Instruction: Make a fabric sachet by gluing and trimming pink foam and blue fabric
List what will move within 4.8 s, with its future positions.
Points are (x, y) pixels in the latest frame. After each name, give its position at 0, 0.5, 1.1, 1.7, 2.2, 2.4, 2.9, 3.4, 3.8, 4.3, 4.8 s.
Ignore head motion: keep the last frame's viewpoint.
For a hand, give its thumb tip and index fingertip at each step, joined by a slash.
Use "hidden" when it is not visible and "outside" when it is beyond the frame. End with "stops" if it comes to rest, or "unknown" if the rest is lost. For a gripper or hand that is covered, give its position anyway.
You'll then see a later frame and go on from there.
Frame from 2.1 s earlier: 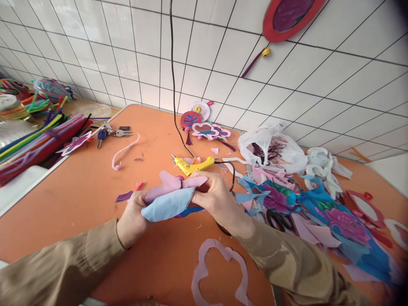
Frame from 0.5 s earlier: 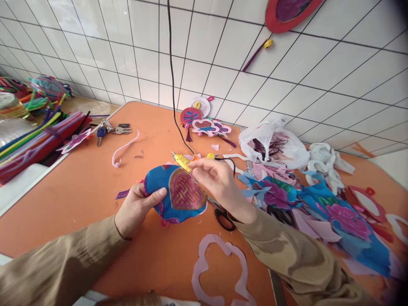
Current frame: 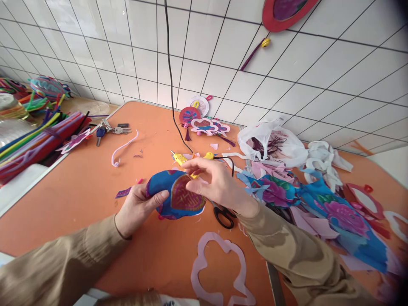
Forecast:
blue fabric and pink foam sachet: (176, 194) (174, 199) (166, 194) (171, 197) (171, 198) (170, 196) (167, 197) (169, 195) (171, 195) (168, 196) (165, 195)
yellow hot glue gun: (182, 160) (182, 160) (182, 160) (189, 165) (212, 160) (233, 156) (212, 196) (212, 196) (214, 197) (212, 197) (209, 194)
left hand: (174, 193)/(170, 207) (177, 196)/(175, 200) (165, 199)/(163, 203) (170, 201)/(166, 198) (167, 202)/(163, 203) (163, 200)/(161, 207) (163, 200)/(168, 200) (166, 200)/(167, 203) (167, 200)/(167, 204) (165, 200)/(164, 205) (157, 202)/(159, 205)
right hand: (183, 181)/(185, 173) (181, 181)/(178, 166) (179, 211)/(174, 217) (211, 162)/(193, 153) unknown

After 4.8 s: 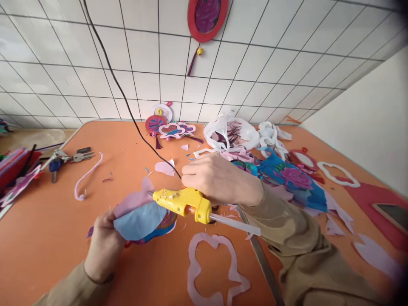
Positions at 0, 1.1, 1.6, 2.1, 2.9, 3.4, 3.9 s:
blue fabric and pink foam sachet: (143, 216) (165, 251) (192, 234) (211, 226) (209, 229) (212, 231) (213, 234)
yellow hot glue gun: (182, 202) (165, 176) stops
left hand: (137, 226)/(139, 229) (162, 241)/(158, 239) (185, 227)/(177, 239) unknown
right hand: (188, 184)/(196, 188) (178, 178)/(162, 165) (226, 221)/(199, 194) (230, 238)/(208, 194) (209, 231)/(214, 223) (208, 221)/(209, 214) (212, 221)/(219, 221)

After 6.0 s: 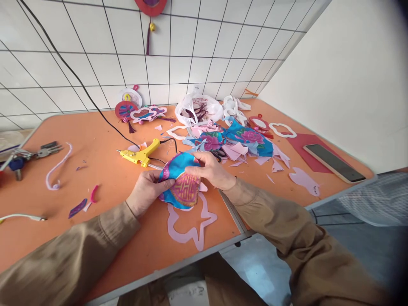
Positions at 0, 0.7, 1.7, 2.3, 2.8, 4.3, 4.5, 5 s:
blue fabric and pink foam sachet: (182, 179) (177, 175) (163, 175) (176, 198) (168, 185) (156, 188) (156, 187) (163, 197)
yellow hot glue gun: (140, 156) (140, 156) (140, 156) (140, 156) (150, 125) (194, 192) (194, 191) (171, 152)
left hand: (180, 181)/(176, 183) (173, 174)/(172, 174) (165, 171)/(162, 171) (168, 189)/(166, 188) (160, 185)/(158, 185) (159, 188)/(156, 189) (156, 185)/(155, 183) (159, 202)/(154, 199)

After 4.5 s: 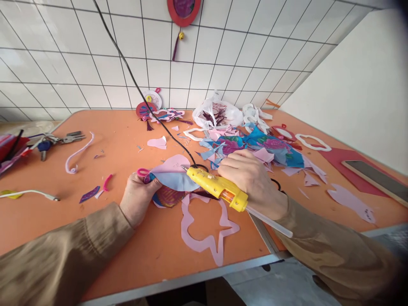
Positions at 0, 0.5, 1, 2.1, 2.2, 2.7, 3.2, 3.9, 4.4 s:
blue fabric and pink foam sachet: (172, 179) (181, 189) (177, 187) (180, 187) (180, 187) (182, 193) (181, 191) (182, 185) (177, 164)
yellow hot glue gun: (217, 187) (190, 147) (171, 151) stops
left hand: (173, 176)/(171, 176) (176, 194)/(169, 192) (171, 188)/(166, 187) (179, 184)/(176, 192) (179, 185)/(176, 192) (178, 184)/(174, 194) (176, 181)/(173, 195) (176, 181)/(177, 185) (170, 173)/(165, 183)
right hand: (214, 177)/(232, 187) (194, 151)/(188, 139) (191, 149)/(176, 140) (175, 177)/(188, 178) (178, 175)/(192, 178) (181, 168)/(193, 181) (178, 177)/(186, 180) (183, 171)/(197, 179) (205, 148)/(202, 148)

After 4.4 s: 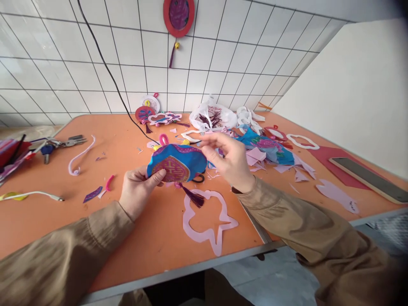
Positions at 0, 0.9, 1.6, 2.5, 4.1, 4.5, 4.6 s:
blue fabric and pink foam sachet: (177, 163) (181, 170) (177, 176) (176, 183) (176, 195) stops
black-handled scissors: (198, 178) (198, 178) (198, 178) (198, 178) (198, 178) (194, 164) (193, 162)
left hand: (170, 171)/(165, 181) (149, 164)/(154, 157) (169, 171)/(172, 165) (172, 173)/(167, 163) (171, 185)/(169, 192) stops
right hand: (201, 147)/(199, 148) (194, 161)/(193, 160) (190, 168)/(191, 168) (186, 173)/(185, 174) unknown

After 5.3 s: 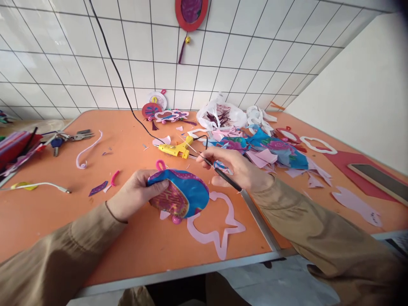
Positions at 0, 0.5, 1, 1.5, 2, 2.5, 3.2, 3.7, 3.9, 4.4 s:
blue fabric and pink foam sachet: (177, 194) (174, 182) (172, 180) (172, 178) (176, 182) (166, 166) (158, 159) (157, 160) stops
black-handled scissors: (214, 167) (209, 159) (206, 160) (210, 158) (207, 162) (201, 168) (194, 175) (193, 173) (191, 172) (186, 177)
left hand: (175, 183)/(176, 194) (171, 174)/(169, 180) (164, 172)/(168, 174) (165, 175)/(169, 175) (172, 177)/(171, 177) (159, 164)/(156, 161) (154, 158)/(154, 152) unknown
right hand: (208, 183)/(199, 163) (215, 180)/(198, 165) (202, 172)/(200, 163) (200, 173)/(199, 154) (196, 172)/(194, 152) unknown

